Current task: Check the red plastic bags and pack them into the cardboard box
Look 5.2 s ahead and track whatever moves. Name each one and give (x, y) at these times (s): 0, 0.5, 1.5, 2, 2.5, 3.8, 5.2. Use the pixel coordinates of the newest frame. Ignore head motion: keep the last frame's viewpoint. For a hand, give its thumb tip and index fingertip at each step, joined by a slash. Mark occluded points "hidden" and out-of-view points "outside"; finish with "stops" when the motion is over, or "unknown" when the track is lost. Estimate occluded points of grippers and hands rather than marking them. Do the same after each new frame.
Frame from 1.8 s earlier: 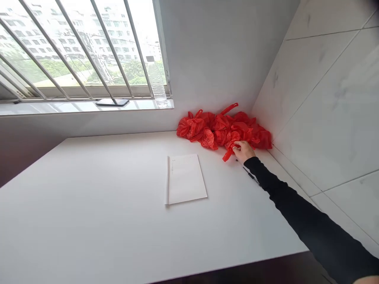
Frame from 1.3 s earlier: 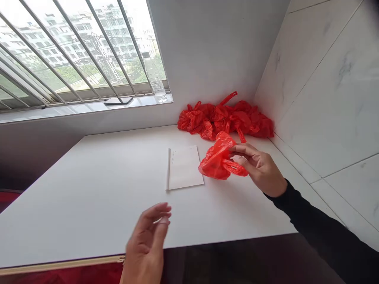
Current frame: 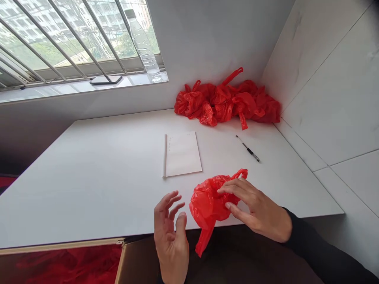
red plastic bag: (210, 203) (211, 197) (205, 193) (201, 199) (198, 204) hidden (193, 204)
left hand: (185, 211)/(180, 197) (204, 213)/(212, 205) (209, 200)/(211, 201) (200, 206)/(197, 189) (178, 202)/(182, 191) unknown
right hand: (230, 204)/(218, 195) (228, 204)/(222, 198) (227, 200)/(229, 196) (231, 199)/(230, 187) (236, 192)/(236, 181) (226, 211)/(223, 186) (214, 196)/(203, 191)

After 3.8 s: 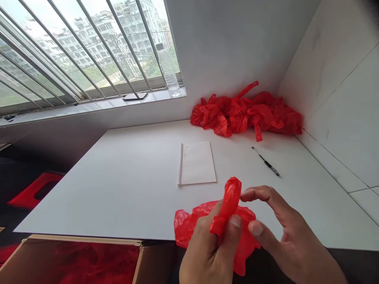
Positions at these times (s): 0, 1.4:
right hand: (245, 222)/(242, 197) (232, 206)/(220, 201)

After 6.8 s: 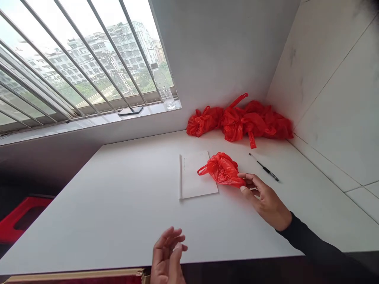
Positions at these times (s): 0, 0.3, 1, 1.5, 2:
red plastic bag: (224, 170) (231, 195) (234, 220) (239, 223) (241, 223)
right hand: (242, 186)/(238, 177) (248, 230)/(237, 221) (252, 208)/(248, 204) (269, 210)/(268, 212) (276, 207)/(273, 207)

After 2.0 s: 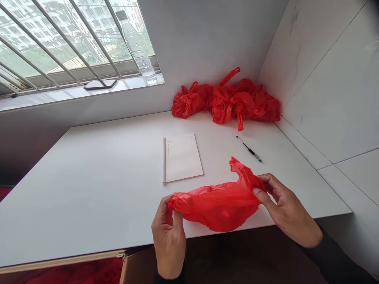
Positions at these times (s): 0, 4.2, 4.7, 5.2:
red plastic bag: (220, 205) hidden (189, 264) (166, 263)

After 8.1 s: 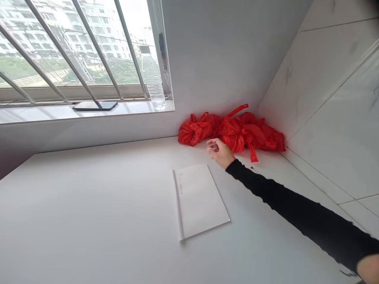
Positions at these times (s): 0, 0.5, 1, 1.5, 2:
red plastic bag: (192, 132) (195, 135) (249, 187) (264, 232) (265, 234)
right hand: (206, 149)/(206, 146) (202, 132)/(202, 129) (293, 197)/(275, 177) outside/(337, 267) (321, 215)/(300, 211)

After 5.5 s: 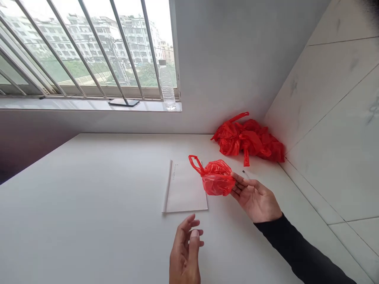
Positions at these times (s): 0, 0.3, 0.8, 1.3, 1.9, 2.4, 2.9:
red plastic bag: (217, 177) (247, 252) (250, 270) (254, 275) (251, 273) (259, 276) outside
left hand: (193, 227)/(194, 217) (220, 229)/(215, 220) (211, 265)/(206, 263) (211, 257)/(213, 255) (203, 250)/(202, 244) (215, 261)/(221, 260) (183, 252)/(211, 264)
right hand: (242, 181)/(231, 177) (258, 259)/(246, 259) (277, 262)/(270, 259) (280, 266)/(276, 267) (276, 257)/(274, 255) (280, 250)/(274, 250) (301, 258)/(292, 232)

